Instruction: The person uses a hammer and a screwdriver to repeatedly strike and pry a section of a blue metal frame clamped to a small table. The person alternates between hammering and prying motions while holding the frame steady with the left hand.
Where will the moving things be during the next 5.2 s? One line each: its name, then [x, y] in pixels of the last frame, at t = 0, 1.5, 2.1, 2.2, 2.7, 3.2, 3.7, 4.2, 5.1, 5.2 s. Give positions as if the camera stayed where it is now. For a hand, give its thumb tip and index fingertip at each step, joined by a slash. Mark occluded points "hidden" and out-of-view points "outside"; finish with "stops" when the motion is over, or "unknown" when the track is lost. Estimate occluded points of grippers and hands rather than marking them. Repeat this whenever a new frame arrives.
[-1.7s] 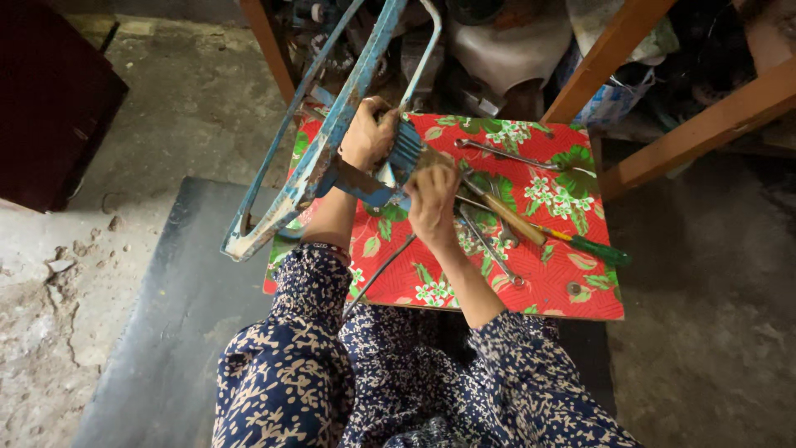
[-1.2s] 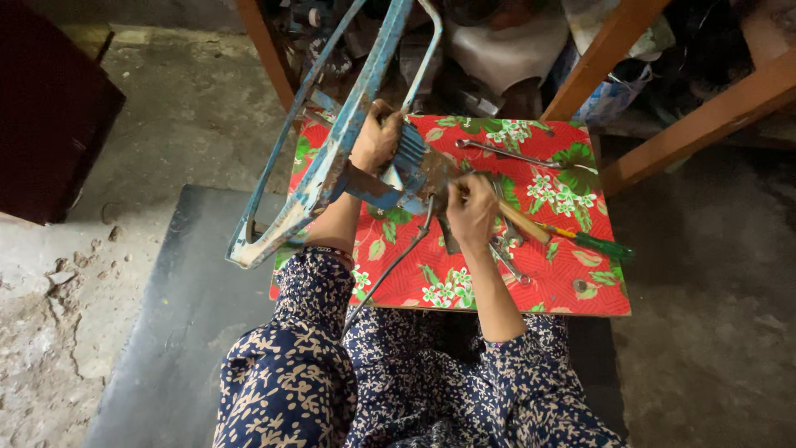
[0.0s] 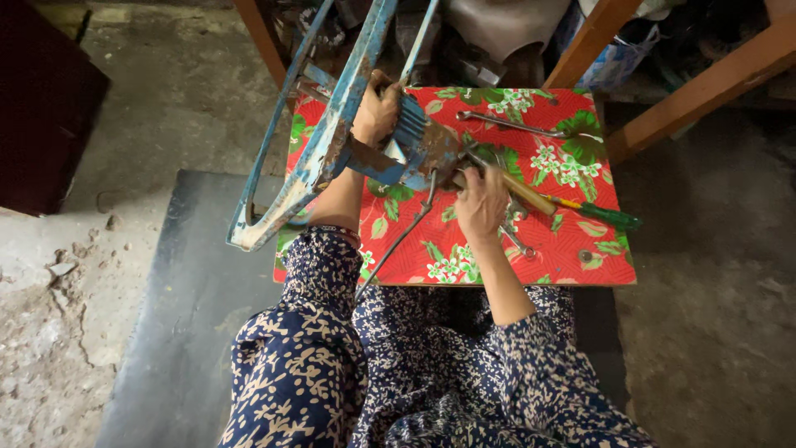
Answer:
blue metal frame with finned motor: [346, 137] [356, 146] [355, 148] [355, 149] [358, 148] [357, 147] [355, 142] stops
brown piece of sandpaper: [460, 178] [440, 139] [435, 136] [428, 160] [449, 135] [437, 135] hidden hidden hidden hidden
right hand: [466, 192]/[470, 174] [430, 149]/[434, 142] [428, 144]/[433, 143] [427, 147]/[430, 143] [443, 133]/[449, 135] [435, 145]/[435, 129] [431, 142]/[434, 108] [395, 205]/[437, 122] [394, 193]/[441, 122] [405, 187]/[435, 103]

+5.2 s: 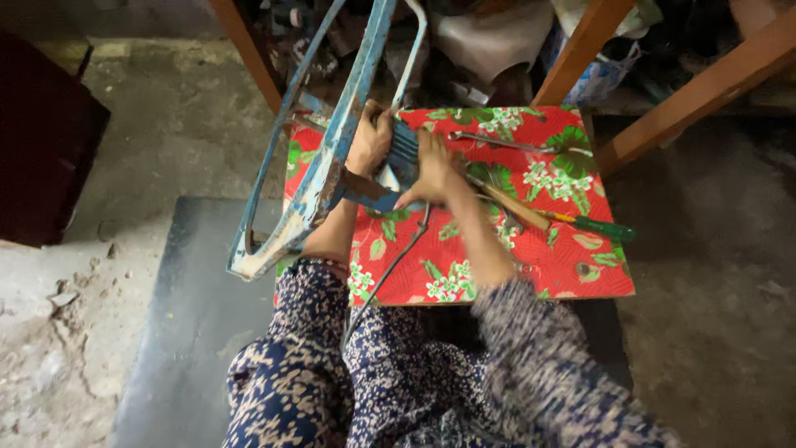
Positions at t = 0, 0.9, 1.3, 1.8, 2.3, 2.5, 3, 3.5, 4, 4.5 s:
brown piece of sandpaper: hidden [437, 161] [424, 164] [427, 157] [443, 154] [432, 168] [425, 149] [421, 155] [423, 159] hidden
right hand: [396, 208]/[422, 128] [381, 230]/[420, 164] [400, 211]/[431, 140] [408, 190]/[422, 137] [400, 170]/[424, 131] [451, 154]/[427, 137] [430, 148]/[427, 138] [432, 137]/[435, 124] [425, 123]/[434, 120] [432, 132]/[439, 132]

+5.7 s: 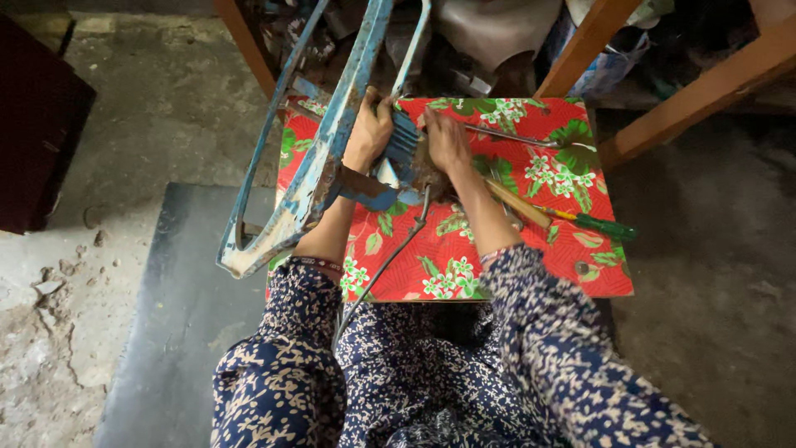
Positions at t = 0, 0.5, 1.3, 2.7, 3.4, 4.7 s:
right hand: [427, 115]/[423, 124] [435, 145]/[434, 136] [430, 120]/[430, 119] [416, 137]/[421, 118] [402, 149]/[427, 133] [422, 137]/[425, 145]

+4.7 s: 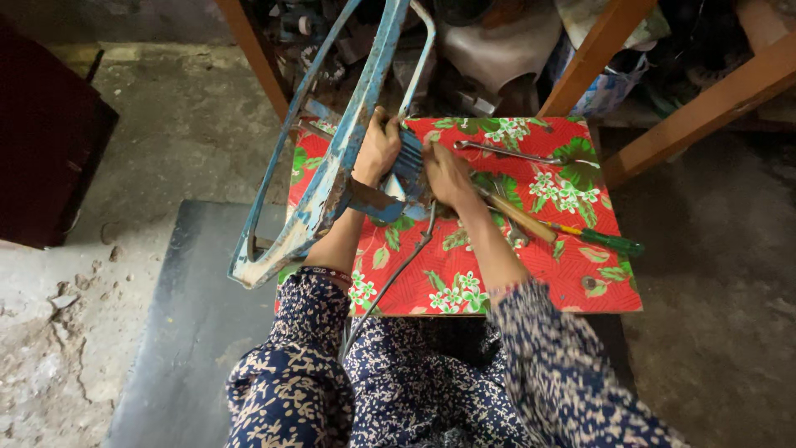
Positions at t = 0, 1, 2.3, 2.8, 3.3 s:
brown piece of sandpaper: [429, 154] [486, 196] [447, 213] [447, 212] [459, 230]
right hand: [427, 147]/[430, 155] [481, 194]/[490, 180] [427, 205]/[449, 203] [435, 207]/[442, 208] [483, 208]/[505, 196]

